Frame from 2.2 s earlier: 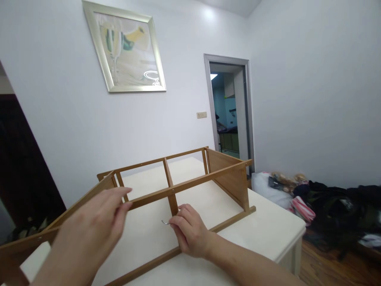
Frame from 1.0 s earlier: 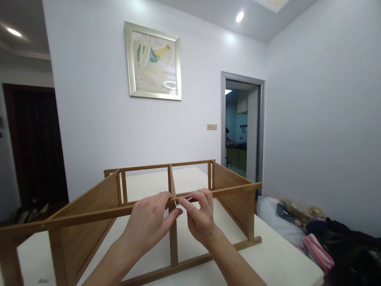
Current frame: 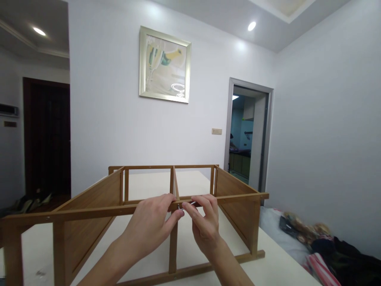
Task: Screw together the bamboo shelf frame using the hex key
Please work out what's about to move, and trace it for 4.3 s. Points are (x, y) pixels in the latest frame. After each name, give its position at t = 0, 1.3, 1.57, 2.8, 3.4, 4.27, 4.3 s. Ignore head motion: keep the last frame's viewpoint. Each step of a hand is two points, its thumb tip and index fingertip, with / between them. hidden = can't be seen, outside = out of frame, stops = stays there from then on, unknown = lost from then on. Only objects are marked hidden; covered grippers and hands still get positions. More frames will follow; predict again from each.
right hand: (193, 206)/(182, 203) (192, 206)/(183, 206) (192, 204)/(182, 203) (186, 200)/(178, 193) (187, 205)/(182, 194) (189, 207)/(187, 200) (189, 207)/(187, 200)

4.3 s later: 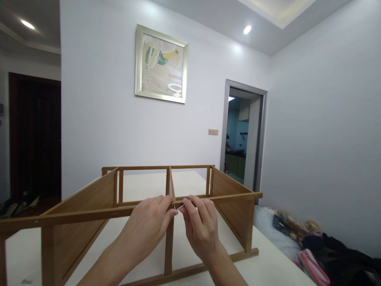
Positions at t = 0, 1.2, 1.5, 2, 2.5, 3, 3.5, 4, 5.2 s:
bamboo shelf frame: (170, 208) (171, 208) (171, 208) (171, 212) (169, 208) (168, 202) (170, 200) (168, 203) (166, 201)
small metal hex key: (180, 208) (180, 209) (179, 209) (176, 213) (172, 272) (174, 264) (176, 254) (172, 257) (171, 257)
left hand: (172, 205)/(171, 213) (173, 208)/(171, 213) (173, 207)/(171, 213) (159, 259)/(170, 253) (160, 271)/(163, 278) (162, 257)/(164, 262) (162, 252)/(165, 257) (169, 257)/(166, 255) (170, 257)/(167, 257)
right hand: (185, 207)/(183, 201) (186, 207)/(183, 203) (187, 208)/(183, 203) (190, 211)/(179, 211) (181, 265)/(175, 269) (179, 257)/(174, 263) (182, 250)/(176, 253) (185, 254)/(172, 256) (184, 257)/(170, 258)

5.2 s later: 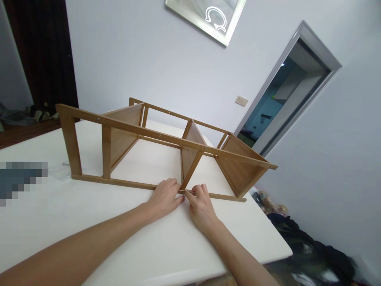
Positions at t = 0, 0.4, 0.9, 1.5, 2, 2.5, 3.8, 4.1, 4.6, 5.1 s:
left hand: (183, 195)/(179, 194) (183, 195)/(179, 193) (183, 195)/(179, 194) (183, 195)/(179, 193) (184, 195)/(179, 193) (184, 194)/(178, 193) (184, 194)/(177, 194) (183, 194)/(178, 193) (181, 192)/(180, 198) (181, 194)/(179, 202)
right hand: (195, 199)/(184, 196) (194, 195)/(185, 195) (192, 196)/(184, 197) (192, 196)/(184, 197) (191, 196)/(184, 195) (191, 194)/(187, 191) (192, 197)/(191, 202) (192, 197)/(190, 200) (197, 201)/(190, 202) (198, 203)/(190, 203)

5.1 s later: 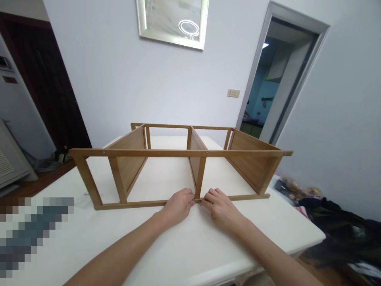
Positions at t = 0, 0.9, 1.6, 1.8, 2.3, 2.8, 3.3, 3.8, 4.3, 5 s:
bamboo shelf frame: (195, 160) (187, 158) (172, 157) (173, 155) (169, 158) stops
small metal hex key: (200, 202) (205, 201) (236, 204) (237, 206) (235, 213) (233, 211) (225, 219) (226, 216) stops
left hand: (192, 199)/(192, 207) (181, 191)/(182, 198) (159, 188)/(161, 195) (176, 193)/(177, 200) (216, 204)/(221, 204) (211, 203)/(219, 207) (209, 207)/(215, 207) (220, 213)/(218, 210) (221, 213)/(219, 211) (224, 213)/(218, 211)
right hand: (210, 204)/(202, 206) (214, 202)/(207, 202) (243, 206)/(236, 205) (243, 209)/(235, 208) (241, 214)/(233, 214) (243, 213)/(234, 212) (232, 220)/(226, 221) (233, 217)/(227, 218) (232, 217)/(225, 216) (233, 215)/(227, 210)

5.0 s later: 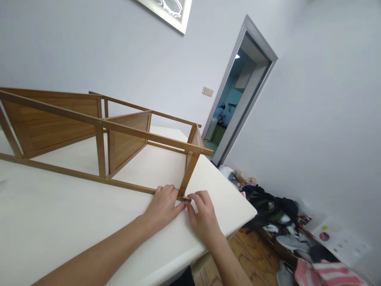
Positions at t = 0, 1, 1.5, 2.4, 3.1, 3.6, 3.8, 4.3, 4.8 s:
bamboo shelf frame: (124, 143) (126, 142) (126, 142) (126, 141) (140, 136) (158, 144) (152, 143) (145, 145) (141, 140)
small metal hex key: (187, 203) (189, 204) (188, 203) (183, 204) (203, 191) (207, 185) (206, 180) (201, 160) (193, 154)
left hand: (183, 201)/(179, 200) (185, 202)/(178, 199) (184, 201)/(178, 198) (181, 195)/(182, 196) (186, 193)/(181, 191) (155, 200)/(141, 202) (129, 202)/(119, 202) (107, 179)/(102, 174) unknown
right hand: (191, 202)/(186, 198) (193, 201)/(191, 201) (193, 201)/(186, 203) (190, 204)/(181, 205) (208, 190)/(205, 193) (212, 186)/(208, 188) (210, 180)/(205, 181) (204, 158)/(201, 165) (194, 152)/(191, 159)

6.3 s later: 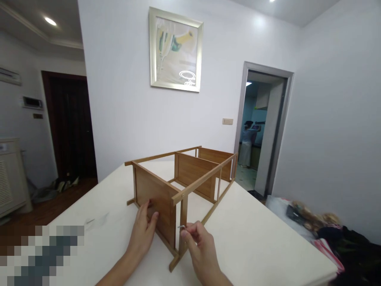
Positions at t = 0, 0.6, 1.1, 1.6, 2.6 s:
bamboo shelf frame: (189, 181) (187, 178) (193, 180) (202, 182) (197, 190)
small metal hex key: (181, 227) (199, 216) (194, 221) (192, 225) (139, 246)
left hand: (154, 210)/(151, 199) (178, 231)/(175, 235) (167, 227)/(167, 233) (158, 223)/(158, 232) (133, 242)/(139, 239)
right hand: (183, 229)/(186, 237) (201, 216)/(200, 219) (198, 220)/(197, 225) (195, 223)/(194, 229) (146, 241)/(141, 245)

